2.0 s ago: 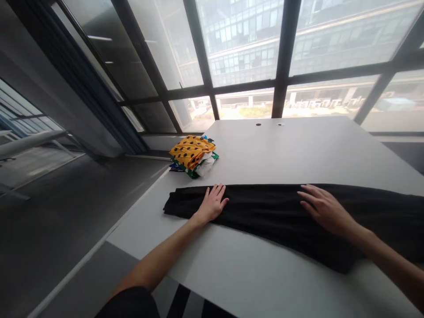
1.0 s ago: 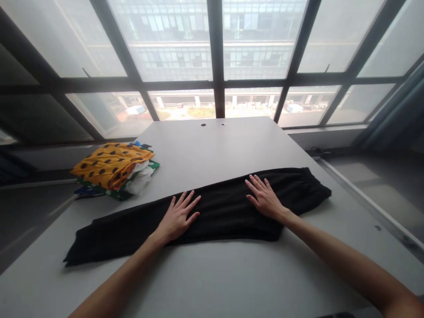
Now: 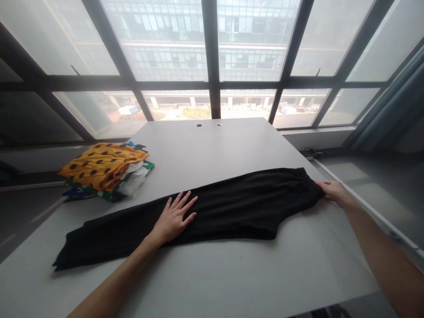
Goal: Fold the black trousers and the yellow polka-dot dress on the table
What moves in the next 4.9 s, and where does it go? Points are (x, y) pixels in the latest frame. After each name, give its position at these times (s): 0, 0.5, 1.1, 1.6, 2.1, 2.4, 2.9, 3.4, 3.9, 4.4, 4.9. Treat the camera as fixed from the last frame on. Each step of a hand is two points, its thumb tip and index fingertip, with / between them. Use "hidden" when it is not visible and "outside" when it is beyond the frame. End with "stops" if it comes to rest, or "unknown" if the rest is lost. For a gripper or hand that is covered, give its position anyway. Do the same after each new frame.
black trousers: (209, 210) (210, 211) hidden (171, 231) (168, 235) (178, 226) (166, 226) (167, 231) (169, 230) (208, 212) (208, 212)
left hand: (196, 213)/(198, 197) (195, 212)/(198, 197) (201, 215)/(204, 197) (185, 201)/(192, 190) (164, 205)/(168, 209) (165, 209)/(163, 203) (121, 198)/(124, 195) (92, 220)/(101, 213) (89, 227)/(94, 212) (165, 219)/(167, 202) (185, 209)/(185, 193)
right hand: (314, 180)/(315, 185) (312, 179)/(310, 183) (282, 160)/(281, 158) (188, 181)/(186, 179) (170, 212)/(166, 209) (226, 180)/(224, 180) (234, 186)/(231, 181) (230, 190)/(228, 187) (228, 193)/(227, 192) (186, 212)/(182, 195) (207, 205)/(209, 189)

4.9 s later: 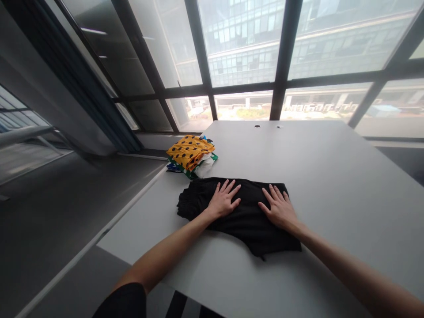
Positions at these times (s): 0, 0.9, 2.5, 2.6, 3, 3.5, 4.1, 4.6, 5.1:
black trousers: (245, 213) (245, 213) (245, 213) (245, 213) (264, 213) (279, 209) (287, 211) (257, 204) (244, 203)
left hand: (240, 200)/(241, 185) (247, 188)/(245, 176) (271, 198)/(268, 178) (271, 197)/(268, 178) (271, 198)/(269, 182) (273, 200)/(270, 184) (283, 199)/(281, 183) (247, 168)/(256, 169) (236, 185)/(239, 177)
right hand: (260, 203)/(263, 188) (279, 198)/(280, 186) (313, 199)/(315, 203) (310, 200)/(313, 206) (301, 203)/(301, 203) (332, 205)/(323, 197) (340, 209)/(333, 204) (251, 182)/(253, 163) (252, 185)/(246, 179)

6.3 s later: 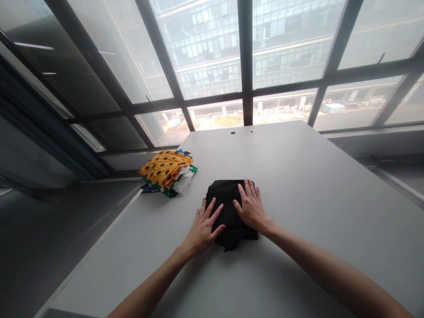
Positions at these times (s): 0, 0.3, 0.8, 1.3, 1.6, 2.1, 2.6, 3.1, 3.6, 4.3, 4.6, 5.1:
black trousers: (230, 212) (232, 205) (258, 202) (302, 194) (304, 193) (305, 190) (316, 165) (323, 149) (324, 155) stops
left hand: (223, 224)/(223, 204) (214, 235)/(217, 210) (241, 227)/(248, 207) (292, 220)/(294, 199) (262, 205)/(262, 191) (257, 210)/(261, 200) (257, 210)/(260, 200) (256, 211)/(260, 201) (256, 211)/(260, 201) (258, 212)/(258, 197) (260, 213)/(259, 198) (264, 215)/(260, 198)
right hand: (234, 201)/(239, 186) (218, 247)/(218, 211) (259, 236)/(247, 210) (305, 224)/(297, 200) (292, 222)/(286, 198) (303, 215)/(281, 197) (317, 181)/(300, 172) (321, 164)/(308, 156) (305, 166)/(301, 158) (260, 191)/(260, 182) stops

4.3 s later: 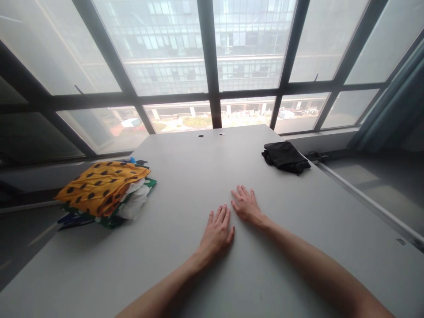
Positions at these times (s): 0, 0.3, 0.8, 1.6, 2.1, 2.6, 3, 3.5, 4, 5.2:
yellow polka-dot dress: (101, 185) (101, 185) (101, 185) (101, 185) (105, 186) (105, 185) (115, 186) (190, 186) (235, 197) (241, 208)
left hand: (231, 227)/(230, 210) (233, 228)/(231, 210) (237, 230)/(232, 211) (125, 190)/(111, 183) (132, 199)/(109, 191) (118, 196)/(113, 191) (116, 189)/(119, 188) (199, 197)/(200, 197) (222, 227)/(230, 213) (219, 215)/(223, 203)
right hand: (232, 202)/(231, 192) (233, 202)/(232, 192) (235, 203)/(233, 194) (235, 202)/(234, 195) (235, 202)/(234, 194) (235, 202)/(234, 194) (235, 202)/(233, 194) (234, 202)/(233, 192) (252, 180)/(248, 184) (251, 197)/(260, 197)

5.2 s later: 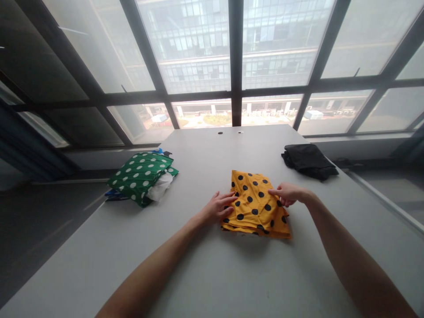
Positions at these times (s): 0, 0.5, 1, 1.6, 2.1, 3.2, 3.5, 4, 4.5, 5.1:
yellow polka-dot dress: (255, 205) (248, 204) (246, 204) (236, 207) (227, 204) (225, 204) (229, 203) (233, 225) (235, 218) (233, 219)
left hand: (233, 208)/(238, 198) (229, 197)/(232, 195) unknown
right hand: (267, 196)/(277, 197) (252, 181)/(247, 184) (229, 202)/(219, 199) (244, 189)/(238, 190) (254, 184)/(248, 184) (264, 225)/(245, 206) (258, 201)/(256, 203) (261, 215)/(256, 216) (266, 176)/(264, 174) (262, 184)/(258, 180)

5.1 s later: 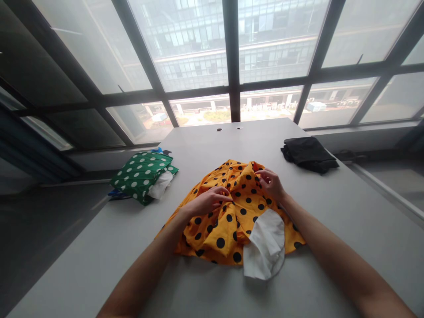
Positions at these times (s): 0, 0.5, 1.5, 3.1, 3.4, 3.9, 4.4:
yellow polka-dot dress: (232, 215) (232, 215) (229, 209) (231, 178) (230, 196) (242, 208) (235, 216)
left hand: (221, 205)/(233, 202) (220, 209)/(232, 208) (233, 215)/(225, 193) (217, 197)/(212, 203) (224, 208)/(224, 214) (240, 176)/(239, 167) (236, 194)/(238, 196)
right hand: (260, 179)/(256, 175) (260, 175)/(256, 171) (252, 181)/(249, 180) (273, 171)/(273, 171) (271, 184)/(274, 184) (304, 199)/(313, 205) (245, 167)/(245, 165)

